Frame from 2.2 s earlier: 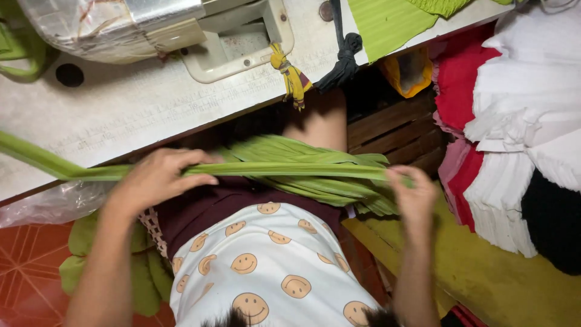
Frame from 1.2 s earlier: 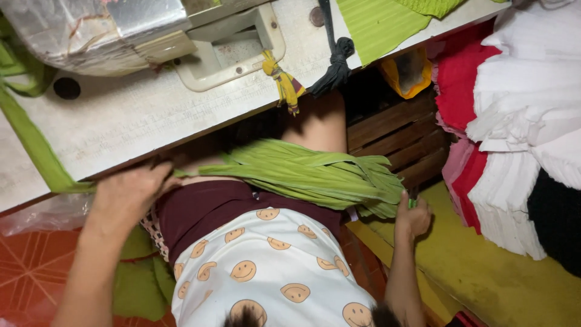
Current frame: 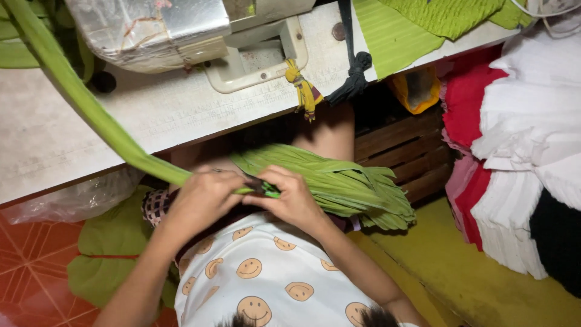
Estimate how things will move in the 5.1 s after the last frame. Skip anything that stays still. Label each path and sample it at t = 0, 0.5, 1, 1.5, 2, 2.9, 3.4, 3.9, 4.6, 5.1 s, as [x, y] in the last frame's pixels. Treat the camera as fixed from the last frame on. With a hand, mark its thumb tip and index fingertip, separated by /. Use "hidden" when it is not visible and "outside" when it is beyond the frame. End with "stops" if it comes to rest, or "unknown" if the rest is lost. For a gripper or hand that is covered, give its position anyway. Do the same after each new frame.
long green fabric strip: [127, 150] [240, 168] [184, 164] [115, 195] [115, 188] [224, 169] [183, 175] [200, 171] [232, 178] [201, 168]
green-handled thread snips: [263, 188] [511, 250] [422, 204] [231, 170] [278, 178] [437, 222] [300, 184] [228, 164] [456, 219] [442, 221]
left hand: [244, 193]/[241, 191] [166, 167]/[179, 167] [190, 166]/[195, 161] [207, 173]/[206, 173] [232, 183]/[234, 182] [199, 166]/[193, 152] [192, 170]/[194, 173] [220, 160]/[182, 181] [197, 179]/[198, 168] [206, 174]/[177, 161]
right hand: [247, 201]/[252, 176] [503, 232]/[498, 237] [412, 189]/[428, 193] [227, 181]/[245, 174] [255, 187]/[268, 156] [429, 213]/[431, 215] [289, 183]/[296, 169] [226, 169]/[241, 170] [445, 203]/[447, 206] [440, 214]/[451, 220]

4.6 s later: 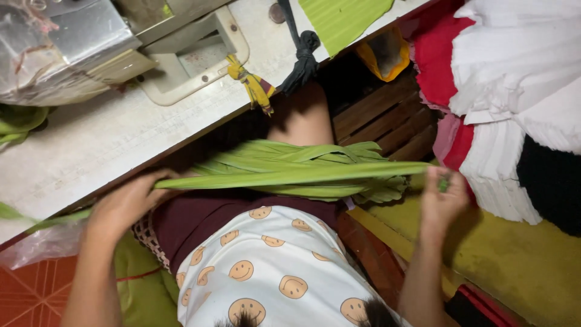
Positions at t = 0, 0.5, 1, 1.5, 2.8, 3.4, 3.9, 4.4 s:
long green fabric strip: [209, 183] [179, 178] [78, 212] [97, 187] [50, 199] [106, 216] [190, 166] [168, 173]
green-handled thread snips: [444, 182] [435, 184] [229, 188] [260, 188] [217, 181] [304, 177] [477, 199] [367, 168]
left hand: [173, 190]/[174, 179] [180, 185]/[152, 175] [186, 197]/[181, 195] [241, 206]/[233, 194] [183, 177]/[189, 179] [240, 207]/[246, 191] [118, 201]/[166, 174] [168, 173]/[167, 182]
right hand: [431, 168]/[434, 170] [432, 177]/[444, 181] [224, 200]/[236, 183] [239, 201]/[244, 188] [214, 195]/[232, 186] [282, 176]/[288, 174] [471, 191]/[468, 199] [353, 163]/[358, 156]

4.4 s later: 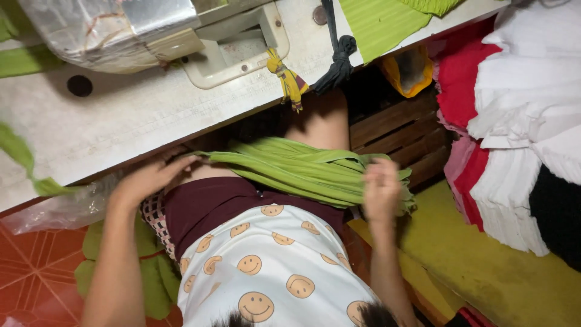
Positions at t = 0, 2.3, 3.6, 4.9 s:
long green fabric strip: [186, 159] [92, 186] [198, 159] [84, 212]
green-handled thread snips: [381, 178] [393, 179] [499, 217] [260, 178]
left hand: [187, 159]/[182, 168] [189, 165]/[180, 165] [142, 183]/[184, 158] [235, 181]/[234, 193]
right hand: [369, 171]/[374, 165] [380, 171]/[391, 168] [490, 207]/[494, 216] [242, 182]/[249, 173]

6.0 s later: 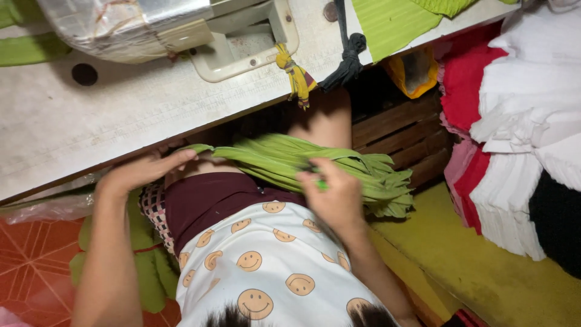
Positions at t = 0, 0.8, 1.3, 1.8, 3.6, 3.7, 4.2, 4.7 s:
long green fabric strip: [186, 151] [138, 185] [200, 152] [111, 171] [197, 166] [194, 175] [114, 172] [118, 168]
green-handled thread snips: [316, 176] [300, 177] [483, 222] [395, 185] [464, 225] [438, 223] [255, 193] [221, 173]
left hand: [191, 153]/[191, 151] [247, 188]/[244, 191] [139, 167]/[187, 155] [185, 156]/[185, 156] [180, 172]/[189, 159] [166, 172]/[188, 159] [192, 193]/[196, 165] [202, 195]/[201, 153]
right hand: [309, 171]/[315, 159] [279, 181]/[284, 173] [479, 215]/[481, 222] [381, 176]/[393, 174] [459, 221]/[458, 224] [435, 214]/[437, 216] [248, 201]/[261, 184] [215, 181]/[239, 181]

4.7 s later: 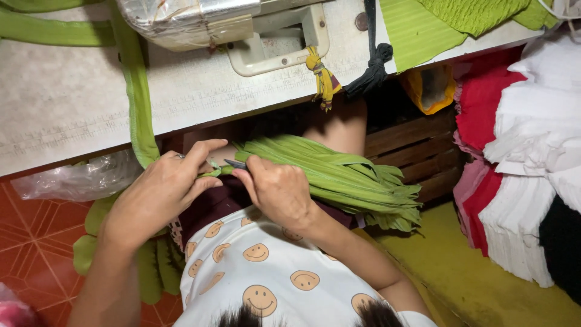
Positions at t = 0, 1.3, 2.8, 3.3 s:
long green fabric strip: [145, 150] [217, 161] [105, 168] [103, 164]
green-handled thread snips: [240, 165] [456, 229] [248, 159] [258, 157]
left hand: [220, 185]/[223, 145] [191, 151]/[178, 145] [224, 165]/[226, 145] [233, 173]/[236, 152]
right hand: [233, 173]/[256, 176] [449, 220]/[449, 225] [246, 166]/[259, 168] [253, 161]/[263, 160]

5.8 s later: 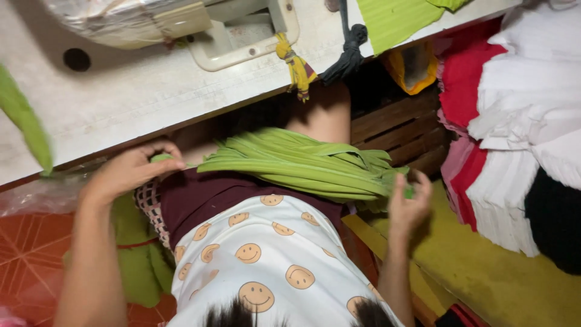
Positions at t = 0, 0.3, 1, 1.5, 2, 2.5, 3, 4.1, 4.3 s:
long green fabric strip: [163, 159] [43, 162] [49, 167] [183, 155] [165, 191] [68, 153] [94, 130] [193, 202] [198, 195]
green-handled thread snips: [409, 190] [227, 167] [267, 165] [491, 223] [432, 211] [226, 167] [256, 175] [421, 225] [477, 224]
left hand: [181, 162]/[180, 168] [195, 162]/[192, 159] [245, 157]/[237, 129] [174, 161]/[165, 167] [113, 195]/[141, 180] [171, 174]/[153, 180] [220, 198]/[213, 194] [186, 201]/[192, 187] [173, 208]/[176, 199]
right hand: [399, 180]/[415, 175] [224, 179]/[242, 170] [238, 172]/[244, 162] [485, 211]/[487, 215] [426, 204]/[436, 207] [215, 179]/[241, 170] [237, 188]/[233, 162] [402, 230]/[394, 224] [451, 229]/[449, 222]

